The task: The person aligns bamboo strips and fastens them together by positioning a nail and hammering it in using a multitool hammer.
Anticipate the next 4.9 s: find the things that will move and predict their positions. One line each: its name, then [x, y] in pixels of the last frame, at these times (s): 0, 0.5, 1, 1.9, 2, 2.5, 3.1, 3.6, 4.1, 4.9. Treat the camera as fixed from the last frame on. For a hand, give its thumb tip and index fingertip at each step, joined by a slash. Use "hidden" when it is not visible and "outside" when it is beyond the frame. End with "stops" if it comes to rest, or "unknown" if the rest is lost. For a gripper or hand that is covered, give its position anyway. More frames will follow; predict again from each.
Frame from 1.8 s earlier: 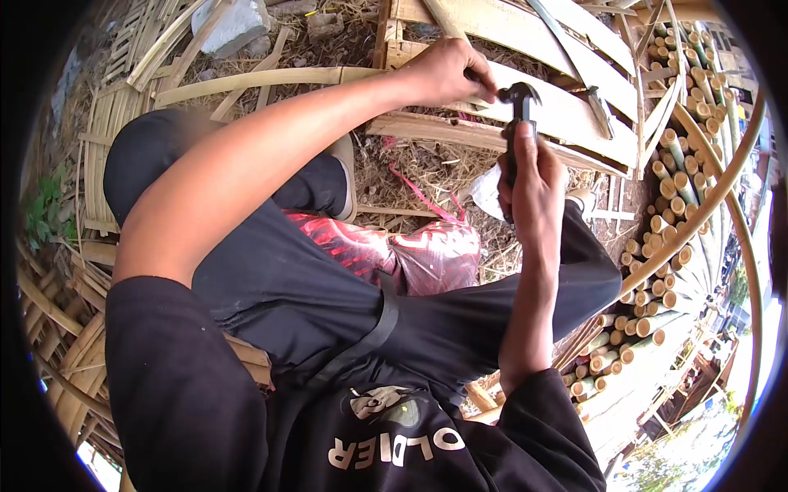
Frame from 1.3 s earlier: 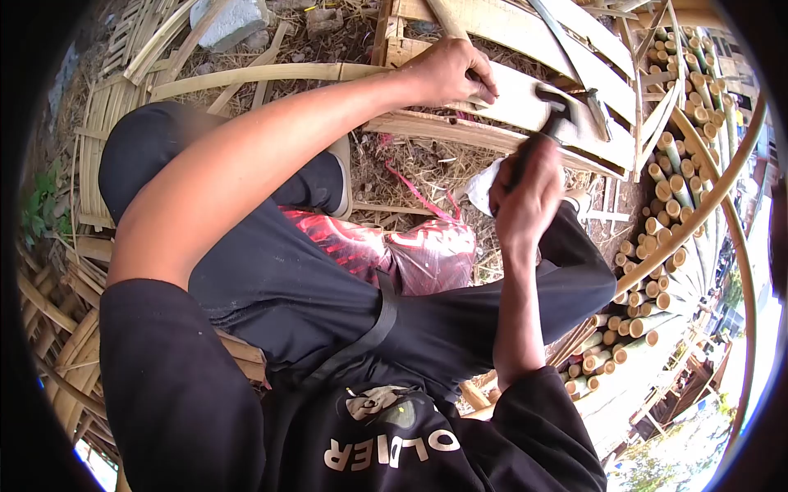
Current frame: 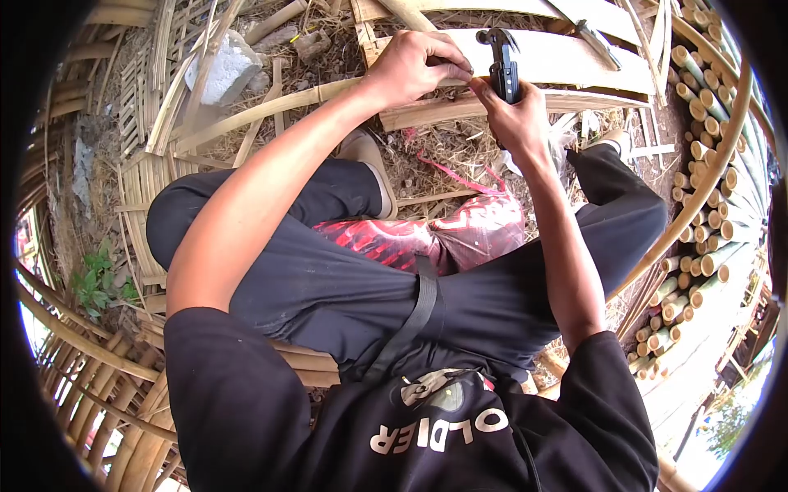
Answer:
black multitool hammer: [505, 71] [484, 69] [477, 66] [448, 62] [446, 62] [441, 64] [449, 65] [450, 63] [451, 58] [445, 55]
long flat bamboo strip: [314, 95] [291, 90] [273, 95] [293, 80] [287, 82] [285, 85] [288, 83] [286, 81] [293, 79] [285, 74]
left hand: [464, 76]/[468, 68] [441, 76]/[444, 70] [433, 73]/[435, 64] [407, 74]/[414, 62] [406, 73]/[415, 61] [403, 71]/[413, 60] [406, 70]/[415, 67] [408, 73]/[414, 67] [404, 73]/[409, 64] [407, 71]/[406, 65]
right hand: [475, 84]/[481, 91] [454, 84]/[461, 90] [443, 79]/[451, 84] [424, 62]/[431, 80] [420, 62]/[435, 89] [413, 64]/[432, 87] [412, 80]/[444, 94] [417, 78]/[436, 83] [422, 80]/[442, 87] [424, 75]/[440, 81]

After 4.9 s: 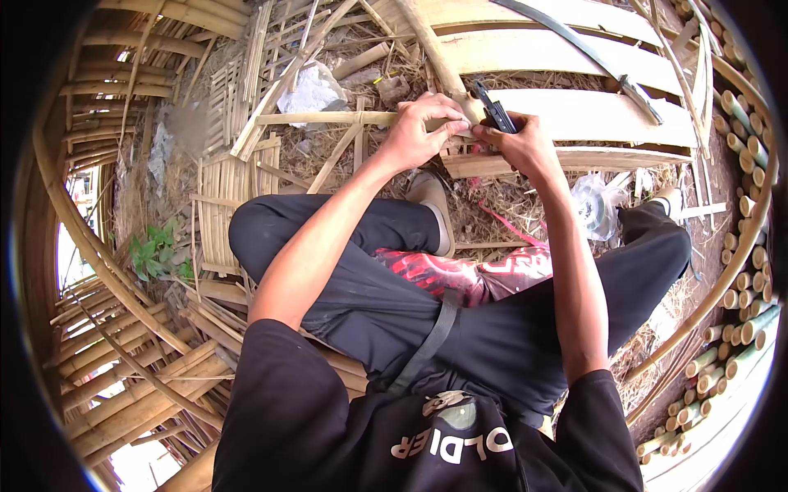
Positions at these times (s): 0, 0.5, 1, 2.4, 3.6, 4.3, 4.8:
black multitool hammer: [497, 114] [497, 115] [490, 112] [479, 114] [472, 128] [477, 117] [476, 115]
long flat bamboo strip: [367, 117] [362, 118] [340, 109] [354, 135] [361, 132] [355, 134] [352, 135]
left hand: [465, 127]/[465, 121] [277, 111]/[276, 119] [251, 109]/[255, 104] [283, 139]/[286, 141] [273, 139]/[275, 142] [275, 147]/[281, 145] [271, 149]/[278, 143]
right hand: [478, 131]/[493, 136] [480, 130]/[488, 130] [475, 130]/[482, 127] [459, 134]/[473, 138] [452, 147]/[474, 145] [454, 124]/[471, 136] [459, 126]/[476, 135]

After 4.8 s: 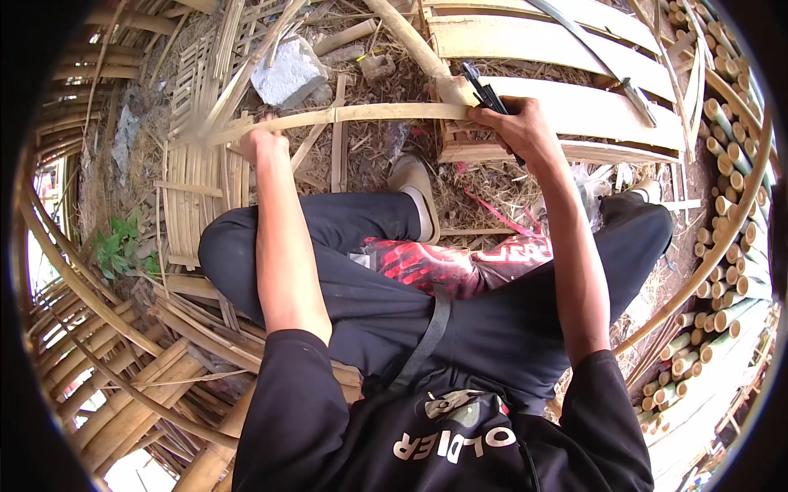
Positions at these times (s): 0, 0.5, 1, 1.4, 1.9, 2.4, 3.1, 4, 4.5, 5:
long flat bamboo strip: [345, 113] [332, 116] [354, 119] [331, 117] [326, 104] [331, 110] [349, 114] [351, 118] [342, 115] [326, 113]
small metal nail: hidden [456, 87] [455, 93] [389, 66] [396, 66] [451, 85] [457, 101] [458, 105] [460, 109] hidden
left hand: [247, 128]/[255, 121] [445, 90]/[453, 86] [452, 98]/[454, 96] [391, 71]/[385, 72] [394, 69]/[389, 64] [441, 87]/[446, 81] [443, 105]/[454, 101] [441, 105]/[454, 102] [444, 108]/[457, 106] [446, 107]/[463, 101]

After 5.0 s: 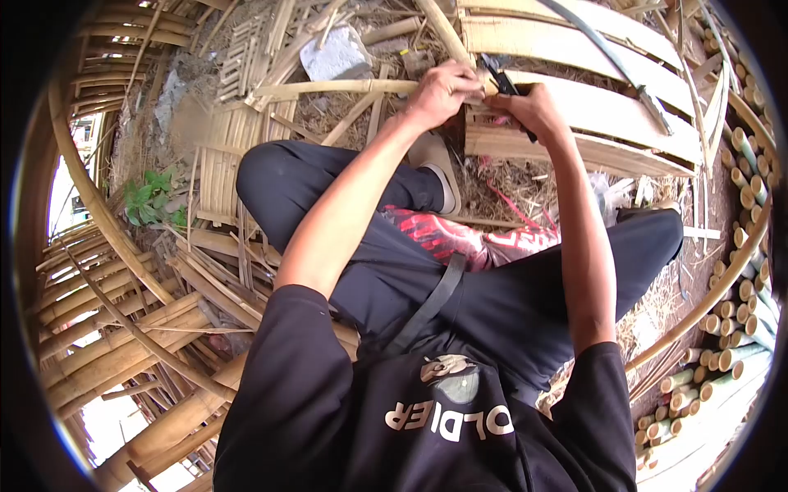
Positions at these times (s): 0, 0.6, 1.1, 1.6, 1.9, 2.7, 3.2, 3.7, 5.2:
black multitool hammer: [506, 86] [507, 85] [509, 84] [510, 85] [512, 85] [511, 84] [523, 82] [518, 95] [508, 118]
left hand: [469, 92]/[484, 88] [472, 92]/[483, 87] [477, 93]/[485, 86] [478, 93]/[487, 89] [476, 93]/[485, 89] [479, 93]/[485, 88] [473, 93]/[482, 88] [473, 91]/[481, 85] [473, 94]/[466, 72]
right hand: [488, 98]/[507, 115] [488, 100]/[504, 112] [490, 101]/[500, 109] [490, 100]/[503, 110] [489, 100]/[496, 105] [485, 99]/[497, 105] [502, 88]/[507, 101] [523, 79]/[508, 110] [519, 97]/[503, 134]

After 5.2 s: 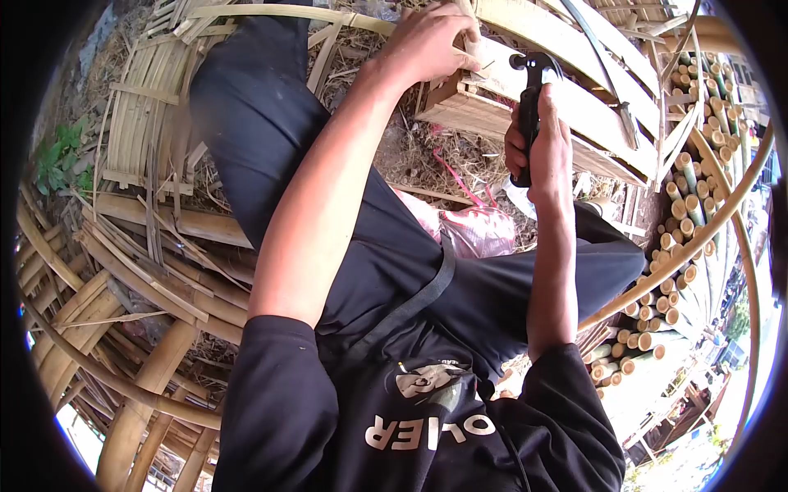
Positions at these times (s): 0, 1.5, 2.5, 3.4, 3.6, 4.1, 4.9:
black multitool hammer: [531, 105] [571, 106] [508, 99] [542, 104] [560, 111] [500, 101] [577, 129]
long flat bamboo strip: [339, 17] [472, 72] [459, 63] [461, 64] [465, 67] [468, 63] [345, 12]
left hand: [478, 63]/[475, 37] [457, 71]/[428, 52] [451, 61]/[417, 44] [429, 42]/[408, 15] [438, 52]/[417, 26] [443, 59]/[408, 33] [468, 66]/[436, 49]
right hand: [550, 88]/[519, 119] [557, 85]/[526, 125] [545, 87]/[520, 127] [519, 95]/[515, 104] [569, 92]/[522, 122] [561, 109]/[521, 137] [599, 123]/[561, 140]

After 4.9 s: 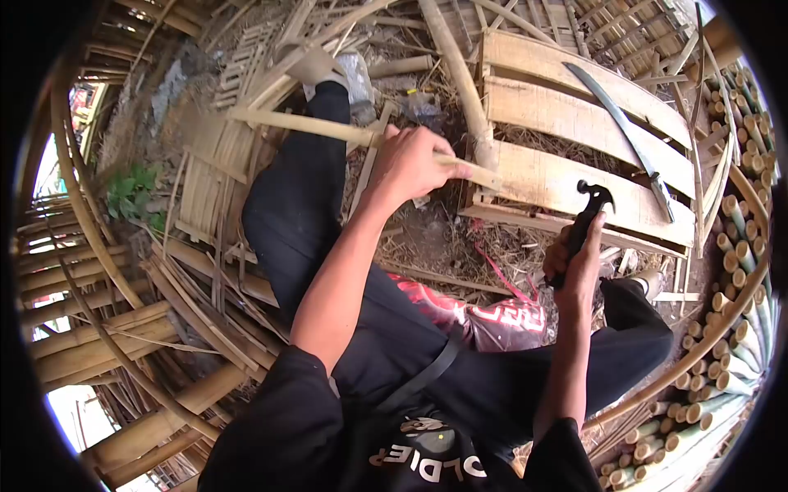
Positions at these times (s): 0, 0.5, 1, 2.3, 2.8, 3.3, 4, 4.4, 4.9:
black multitool hammer: [582, 225] [668, 273] [529, 227] [518, 139] [486, 139] [495, 136] [533, 208] [512, 205] [500, 163]
long flat bamboo strip: [363, 137] [370, 143] [367, 143] [495, 152] [489, 157] [491, 162] [377, 148] [375, 148] [383, 144]
left hand: [473, 178]/[447, 162] [463, 173]/[444, 162] [461, 144]/[428, 159] [477, 97]/[476, 95] [470, 110]/[471, 100] [467, 113]/[476, 101] [474, 182]/[436, 167] [472, 197]/[441, 164] [464, 186]/[439, 171]
right hand: [605, 214]/[568, 238] [665, 272]/[600, 252] [539, 210]/[519, 244] [507, 131]/[519, 141] [480, 134]/[484, 140] [505, 146]/[513, 135] [527, 221]/[544, 205] [505, 216]/[517, 202] [470, 148]/[489, 167]

